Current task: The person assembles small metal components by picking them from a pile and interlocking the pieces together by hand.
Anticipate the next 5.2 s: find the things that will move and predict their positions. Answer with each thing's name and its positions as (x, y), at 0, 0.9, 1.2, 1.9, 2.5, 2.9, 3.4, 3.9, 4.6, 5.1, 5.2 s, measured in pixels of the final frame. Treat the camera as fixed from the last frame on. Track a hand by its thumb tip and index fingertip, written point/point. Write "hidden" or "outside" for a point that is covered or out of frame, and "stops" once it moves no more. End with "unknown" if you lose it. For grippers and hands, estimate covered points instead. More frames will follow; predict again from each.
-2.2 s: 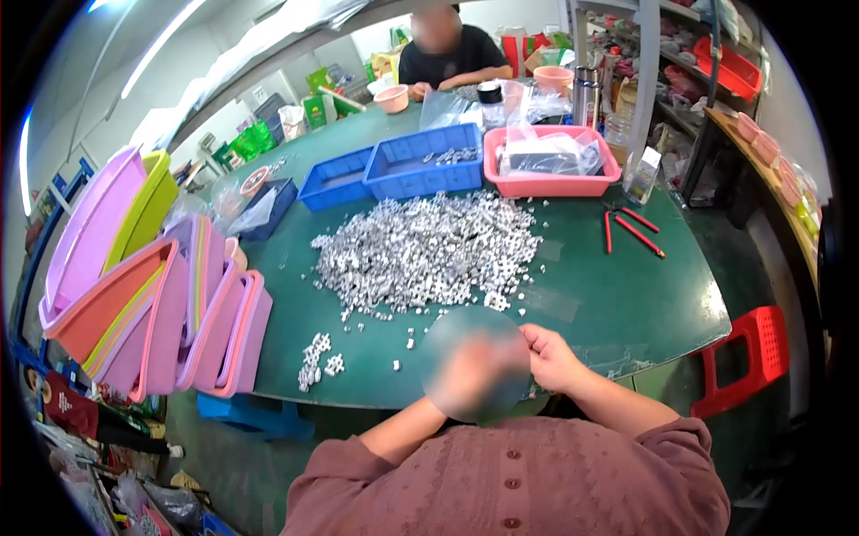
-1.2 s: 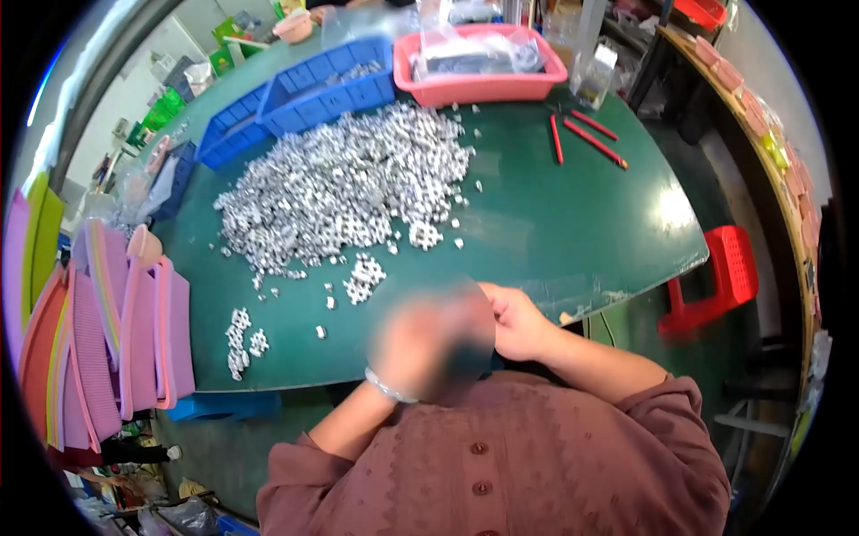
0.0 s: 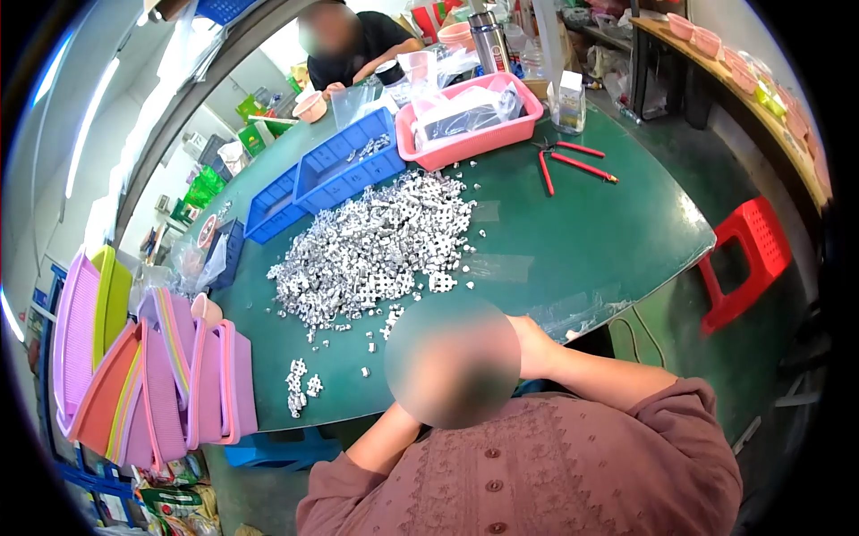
left hand: (475, 354)/(482, 339) (461, 380)/(473, 360) (453, 379)/(457, 358) (430, 350)/(435, 338) (424, 325)/(423, 304) (426, 318)/(430, 309) (441, 335)/(445, 318) (443, 342)/(449, 333) (434, 337)/(440, 330) (447, 330)/(442, 323) (448, 329)/(443, 323)
right hand: (479, 358)/(468, 334) (473, 384)/(461, 361) (452, 388)/(442, 367) (437, 352)/(419, 334) (269, 118)/(249, 84) (450, 310)/(432, 300) (454, 328)/(439, 323) (454, 342)/(445, 331) (455, 333)/(443, 324) (457, 330)/(449, 319) (458, 329)/(452, 318)

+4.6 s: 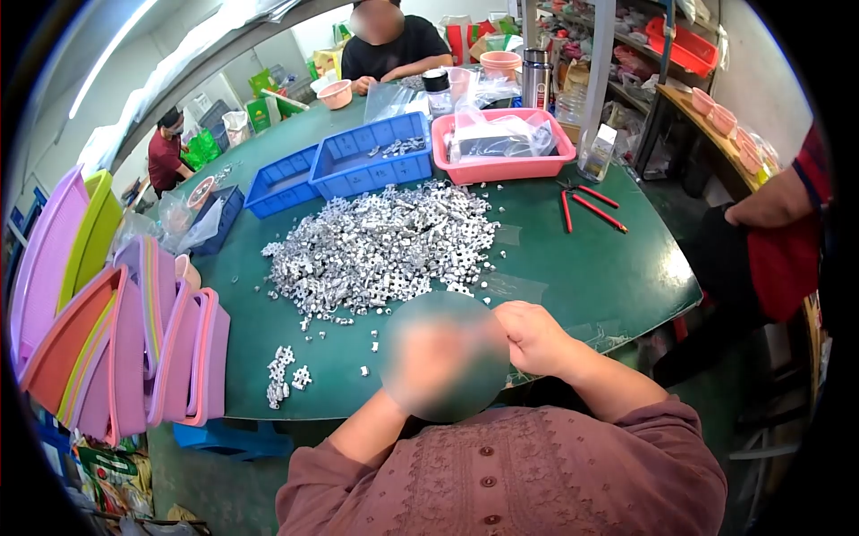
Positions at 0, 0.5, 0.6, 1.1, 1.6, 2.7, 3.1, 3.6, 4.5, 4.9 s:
left hand: (472, 342)/(477, 336) (475, 338)/(471, 330) (477, 337)/(473, 330) (467, 341)/(470, 339) (451, 345)/(456, 335) (461, 324)/(461, 309) (463, 333)/(467, 320) (464, 345)/(468, 333) (461, 354)/(459, 347) (454, 351)/(450, 349)
right hand: (490, 340)/(482, 331) (491, 338)/(486, 326) (492, 338)/(487, 326) (498, 340)/(484, 332) (486, 290)/(438, 251) (483, 312)/(473, 307) (483, 322)/(475, 318) (490, 326)/(474, 323) (477, 351)/(466, 346) (470, 276)/(462, 270)

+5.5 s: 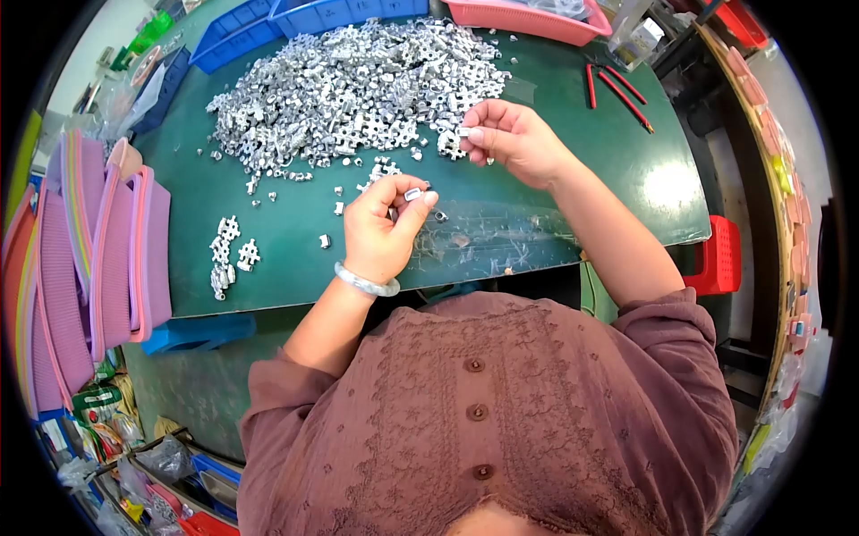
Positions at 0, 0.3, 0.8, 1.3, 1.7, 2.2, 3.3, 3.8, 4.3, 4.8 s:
small oblong metal link: (412, 194) (432, 188) (435, 198) (440, 204) (444, 212) (442, 215) (407, 227) (401, 221) (377, 213) hidden
small oblong metal link: (464, 131) (459, 172) (460, 191) (461, 199) (460, 204) (460, 208) (422, 224) stops
left hand: (430, 200)/(423, 195) (447, 194)/(441, 184) (449, 204)/(446, 193) (449, 212)/(446, 195) (449, 217)/(447, 202) (450, 221)/(446, 205) (412, 233)/(409, 224) (408, 229)/(403, 217) (394, 219)/(390, 209) (387, 219)/(385, 213)
right hand: (471, 134)/(465, 129) (472, 171)/(463, 168) (473, 190)/(458, 184) (472, 196)/(460, 188) (470, 204)/(460, 192) (473, 209)/(459, 197) (458, 208)/(458, 201) (456, 206)/(454, 192) (405, 122)/(402, 122) (395, 121)/(398, 122)

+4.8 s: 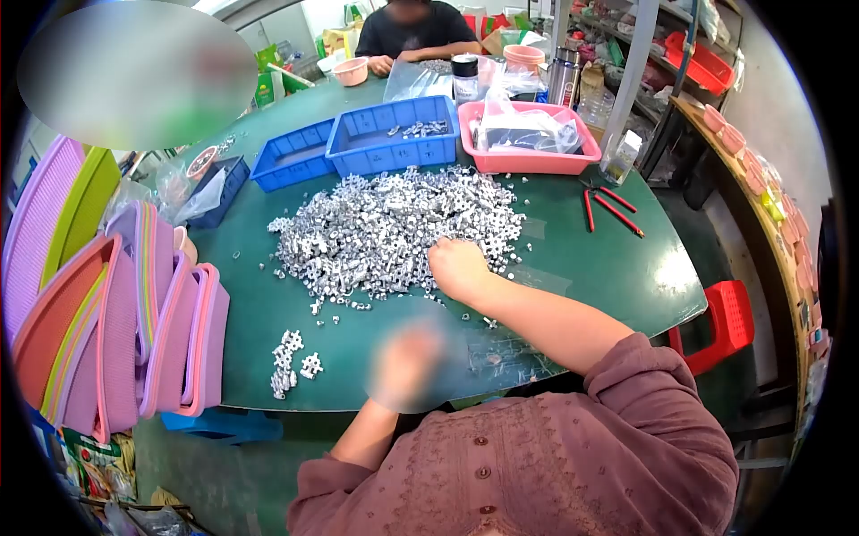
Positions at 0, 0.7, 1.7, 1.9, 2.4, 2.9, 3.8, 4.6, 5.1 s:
curved metal ring piece: hidden hidden (480, 310) (484, 313) (487, 311) (488, 314) (497, 285) hidden hidden
left hand: (438, 343)/(436, 338) (439, 350)/(436, 345) (455, 343)/(452, 338) (460, 341)/(455, 337) (456, 343)/(453, 341) stops
right hand: (440, 264)/(441, 265) (437, 263)/(433, 250) (485, 308)/(476, 303) (492, 311)/(482, 306) (496, 315)/(493, 306) (497, 315)/(496, 310) (501, 285)/(496, 286) (444, 131)/(442, 136) (465, 280)/(457, 272)

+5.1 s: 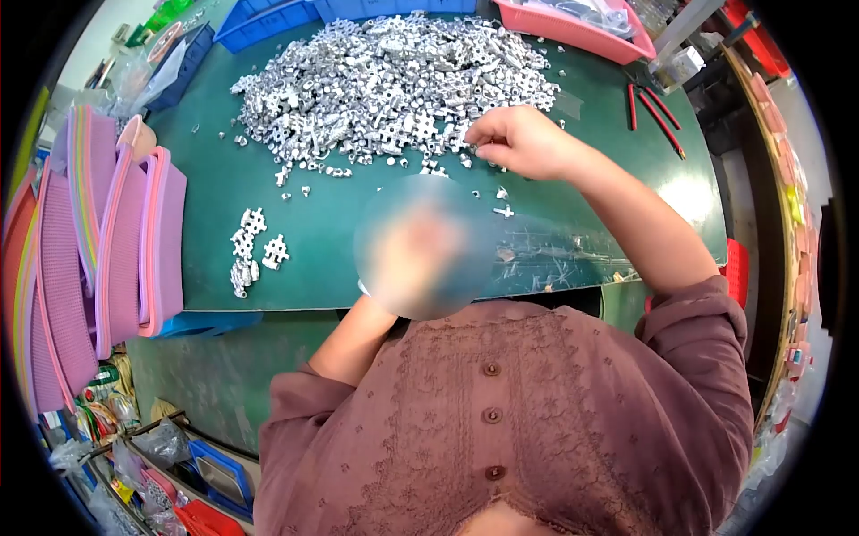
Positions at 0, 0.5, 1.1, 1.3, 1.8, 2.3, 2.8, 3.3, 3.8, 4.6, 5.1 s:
small oblong metal link: hidden hidden (434, 231) (429, 229) (432, 216) (438, 223) (444, 223) (456, 236) (453, 245) hidden hidden
small oblong metal link: hidden hidden hidden hidden (452, 214) (461, 224) (478, 206) (487, 221) (472, 239) hidden hidden
left hand: (460, 236)/(453, 228) (446, 245)/(447, 231) (450, 239)/(444, 233) (447, 236)/(440, 231) (450, 225)/(443, 212) (456, 231)/(448, 216) (461, 230)/(457, 211) (468, 237)/(466, 219) (468, 249)/(462, 234) (364, 216)/(375, 210) (339, 193)/(346, 176)
right hand: (482, 148)/(472, 137) (455, 151)/(455, 146) (447, 157)/(444, 148) (451, 153)/(449, 146) (470, 214)/(448, 193) (474, 229)/(450, 209) (498, 200)/(468, 202) (509, 213)/(475, 209) (483, 236)/(465, 228) (534, 189)/(526, 177) (531, 189)/(526, 179)

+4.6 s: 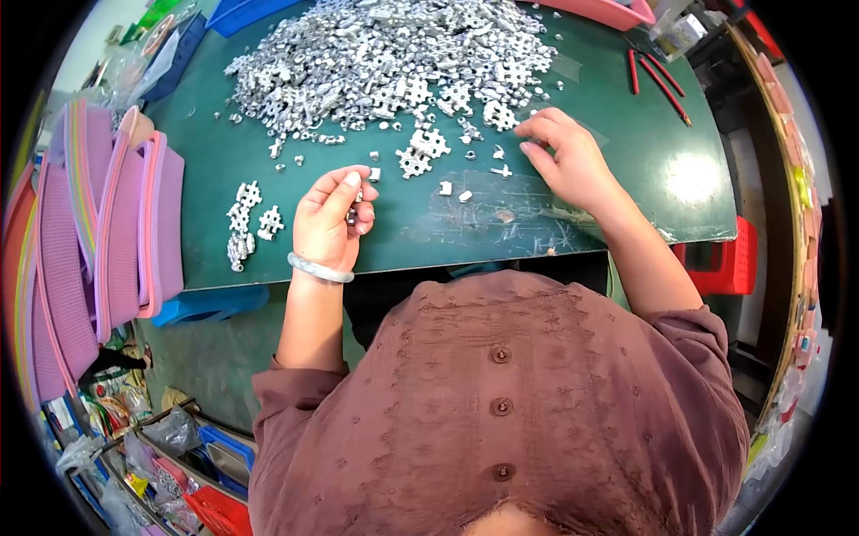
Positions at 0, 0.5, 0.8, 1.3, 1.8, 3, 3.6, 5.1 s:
clump of silver metal castings: (240, 240) (240, 240) (240, 240) (240, 240) (240, 247) (241, 248) (257, 221) (583, 185)
small lattice-shaped metal casting: (270, 222) (270, 222) (270, 222) (270, 222) (270, 222) (286, 229) (292, 228) hidden
left hand: (354, 177)/(366, 171) (330, 158)/(338, 141) (365, 156)/(371, 141) (234, 245)/(210, 232) (255, 259)/(213, 234) (241, 263)/(224, 239) (266, 217)/(237, 184) (594, 218)/(607, 191)
right hand: (531, 147)/(523, 135) (528, 146)/(523, 137) (526, 151)/(520, 140) (509, 147)/(501, 136) (294, 231)/(286, 211) (293, 233)/(264, 226) (306, 232)/(277, 222) (605, 158)/(590, 143)

